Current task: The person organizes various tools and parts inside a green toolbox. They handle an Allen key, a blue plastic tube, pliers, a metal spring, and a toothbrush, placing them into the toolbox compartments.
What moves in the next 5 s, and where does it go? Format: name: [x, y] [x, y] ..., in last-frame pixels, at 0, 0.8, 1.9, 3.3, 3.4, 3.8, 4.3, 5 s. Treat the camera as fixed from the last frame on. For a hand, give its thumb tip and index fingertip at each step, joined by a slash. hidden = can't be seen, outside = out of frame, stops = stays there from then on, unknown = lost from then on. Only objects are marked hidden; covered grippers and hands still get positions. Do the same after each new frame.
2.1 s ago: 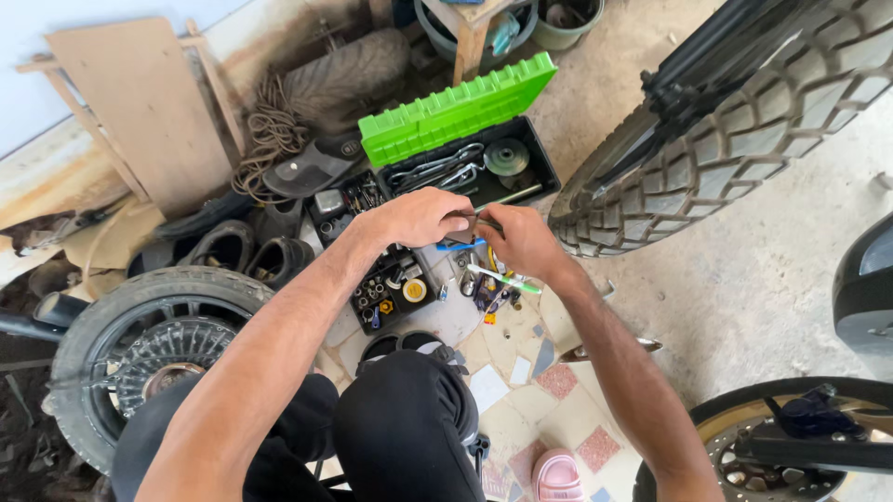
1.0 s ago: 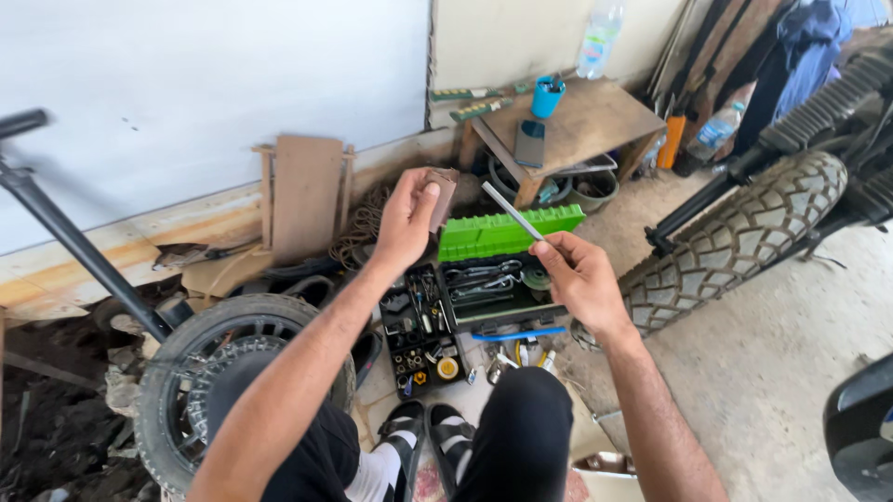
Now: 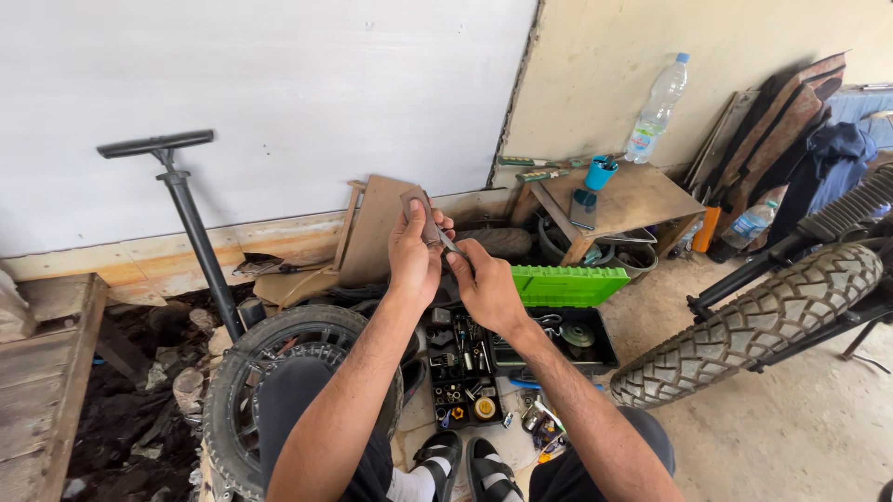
folded brown sandpaper: [420, 216] [348, 216] [295, 203] [255, 226] [248, 215] [253, 205] [292, 207] [278, 215]
large silver Allen key: [445, 240] [368, 248] [289, 156] [337, 212] [334, 211] [322, 214] [314, 248] [323, 236]
left hand: [413, 203]/[429, 206] [334, 202]/[362, 205] [297, 206]/[313, 202] [261, 222]/[279, 232] [246, 215]/[275, 215] [238, 201]/[276, 193] [259, 210]/[307, 179] [268, 200]/[297, 197]
right hand: [451, 255]/[455, 254] [368, 252]/[359, 271] [361, 229]/[362, 208] [379, 216]/[378, 203] [364, 225]/[368, 210] [346, 241]/[354, 235] [333, 265]/[327, 286] [342, 252]/[354, 268]

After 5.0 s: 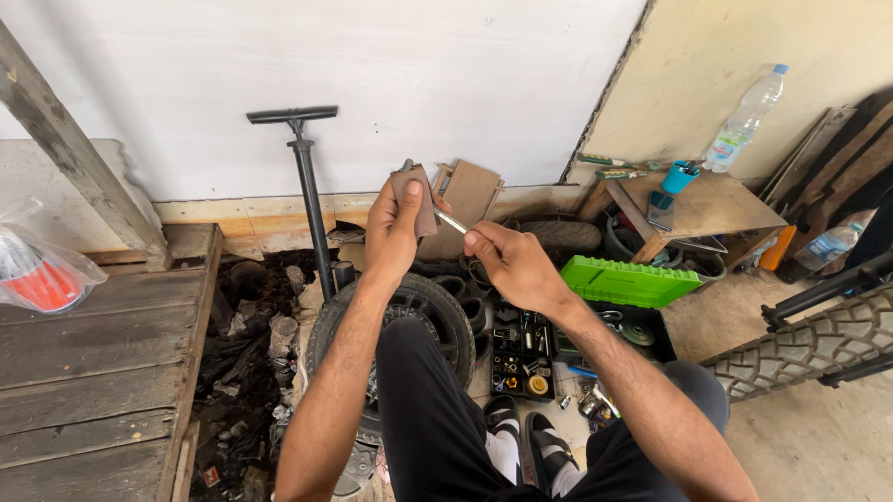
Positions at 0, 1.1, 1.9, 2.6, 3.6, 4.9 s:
folded brown sandpaper: [416, 199] [383, 191] [411, 216] [426, 215] [428, 232] [366, 225]
large silver Allen key: [452, 222] [437, 210] [470, 210] [447, 248] [432, 213] [467, 198]
left hand: [413, 185]/[431, 185] [379, 186]/[384, 179] [398, 196]/[419, 227] [398, 207]/[431, 186] [428, 220]/[419, 211] [371, 228]/[365, 231]
right hand: [470, 237]/[473, 253] [463, 239]/[479, 238] [495, 226]/[502, 225] [460, 253]/[453, 281] [431, 223]/[439, 208] [527, 180]/[537, 190]

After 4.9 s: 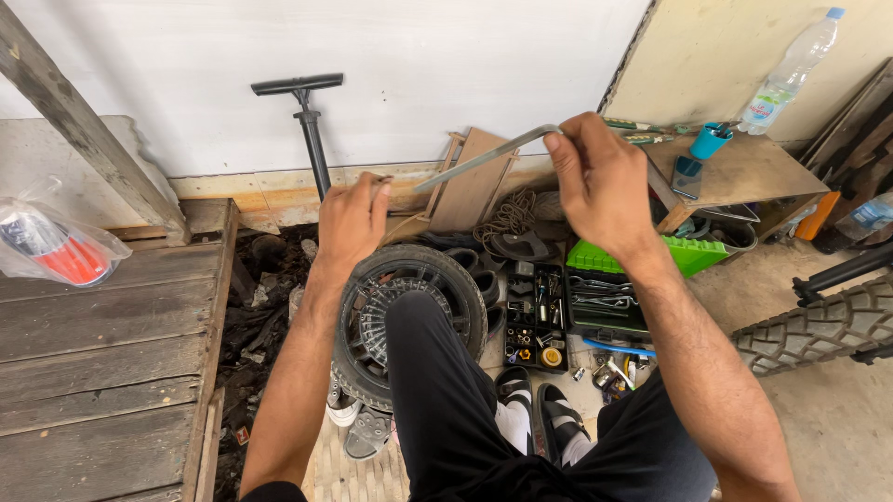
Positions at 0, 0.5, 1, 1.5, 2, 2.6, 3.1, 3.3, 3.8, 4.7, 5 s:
folded brown sandpaper: [380, 185] [442, 207] [474, 226] [470, 230] [527, 250] [599, 276] [615, 252] [608, 256] [574, 270] [573, 309] [574, 313]
large silver Allen key: [486, 156] [454, 226] [483, 198] [511, 187] [578, 194] [697, 204] [637, 273] [633, 280] [640, 290] [597, 332] [598, 324]
left hand: [385, 189]/[378, 192] [431, 187]/[461, 191] [480, 216]/[486, 218] [479, 228]/[479, 239] [535, 234]/[539, 247] [607, 256]/[609, 276] [632, 242]/[631, 252] [624, 246]/[623, 259] [589, 267]/[583, 271] [586, 312]/[576, 315] [588, 315]/[576, 317]
right hand: [554, 136]/[564, 147] [492, 190]/[502, 183] [504, 185]/[515, 178] [564, 155]/[574, 157] [633, 163]/[624, 173] [691, 219]/[675, 222] [650, 282]/[641, 273] [654, 290]/[647, 284] [658, 302]/[652, 295] [602, 327]/[599, 331] [602, 319]/[600, 325]

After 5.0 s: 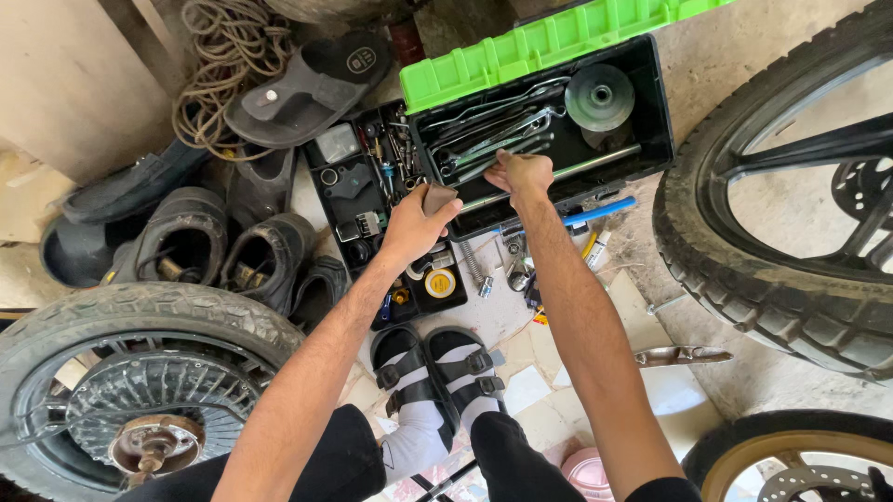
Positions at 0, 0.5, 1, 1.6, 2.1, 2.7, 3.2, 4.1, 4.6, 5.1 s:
folded brown sandpaper: [438, 201] [453, 204] [465, 210] [466, 226] [468, 217] [511, 228] [498, 224] [498, 228] [492, 237] [451, 207]
small silver Allen key: hidden hidden hidden hidden hidden hidden [510, 236] [510, 237] [511, 246] [524, 217]
left hand: [459, 203]/[446, 198] [473, 211]/[458, 206] [484, 221]/[467, 210] [483, 234]/[462, 214] [486, 219]/[466, 204] [515, 229]/[519, 226] [509, 222]/[500, 220] [507, 224]/[507, 222] [506, 231]/[494, 223] [466, 202]/[452, 191]
right hand: [500, 151]/[500, 160] [499, 145]/[499, 155] [502, 172]/[500, 174] [499, 248]/[498, 250] [487, 252]/[495, 252] [526, 238]/[524, 234] [511, 242]/[507, 235] [511, 249]/[512, 238] [511, 254]/[514, 241] [531, 236]/[534, 231]

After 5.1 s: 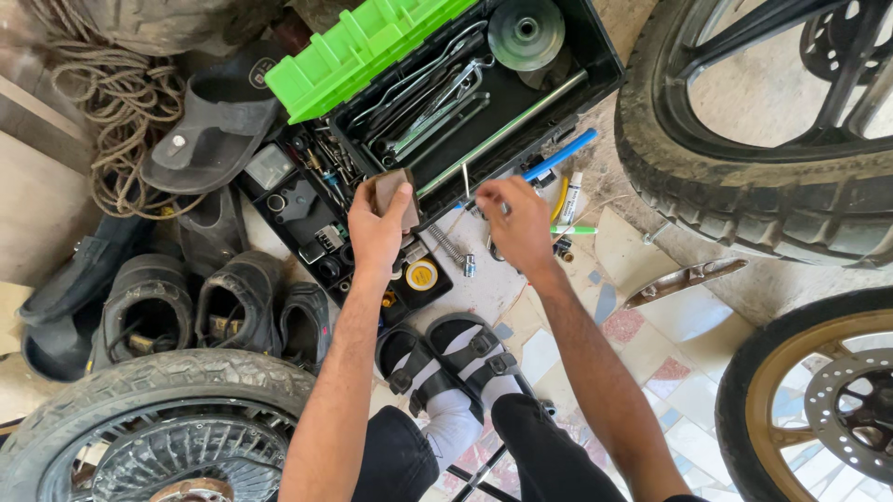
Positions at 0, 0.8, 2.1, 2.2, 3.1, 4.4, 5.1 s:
folded brown sandpaper: [395, 197] [404, 206] [468, 224] [469, 224] [451, 197] [385, 185] [355, 182]
blue plastic tube: [536, 172] [536, 172] [536, 172] [537, 147] [479, 139] [417, 222] [441, 232]
left hand: [405, 187]/[393, 179] [422, 205]/[403, 190] [482, 237]/[464, 206] [482, 237]/[465, 206] [450, 189]/[459, 166] [372, 167]/[395, 184] [334, 167]/[358, 176]
right hand: [480, 199]/[481, 193] [422, 151]/[422, 144] [509, 175]/[516, 166] [508, 167]/[507, 171] [480, 205]/[489, 174] [453, 258]/[462, 240] [488, 265]/[492, 240]

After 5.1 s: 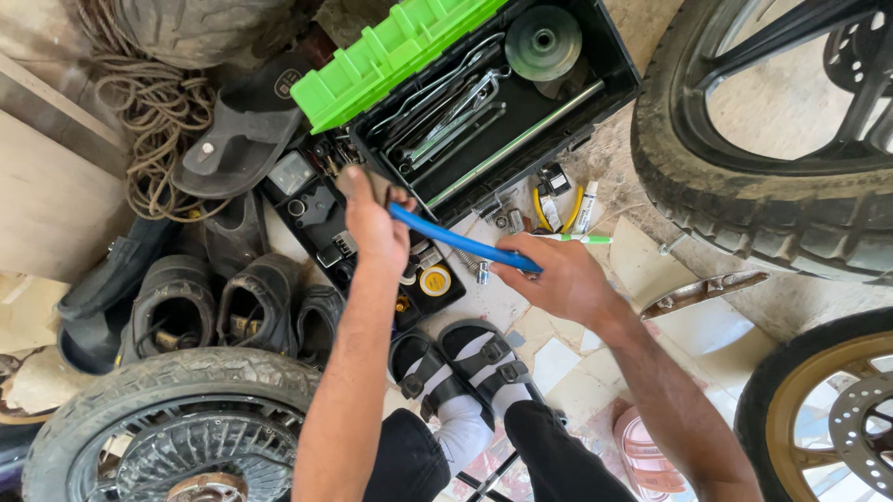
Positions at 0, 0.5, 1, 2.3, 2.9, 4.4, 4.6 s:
folded brown sandpaper: [370, 187] [444, 189] [430, 188] [448, 205] [472, 211] [453, 209] [455, 211]
blue plastic tube: [449, 238] [468, 170] [416, 171] [455, 227] [461, 226] [505, 117] [465, 158]
left hand: [350, 172]/[373, 181] [431, 178]/[461, 159] [428, 175]/[450, 175] [452, 189]/[466, 192] [488, 215]/[475, 218] [439, 195]/[464, 188] [438, 193]/[468, 186]
right hand: [496, 273]/[501, 249] [502, 202]/[485, 193] [460, 195]/[453, 196] [475, 246]/[462, 251] [490, 187]/[483, 187] [502, 149]/[504, 118] [474, 182]/[470, 160]

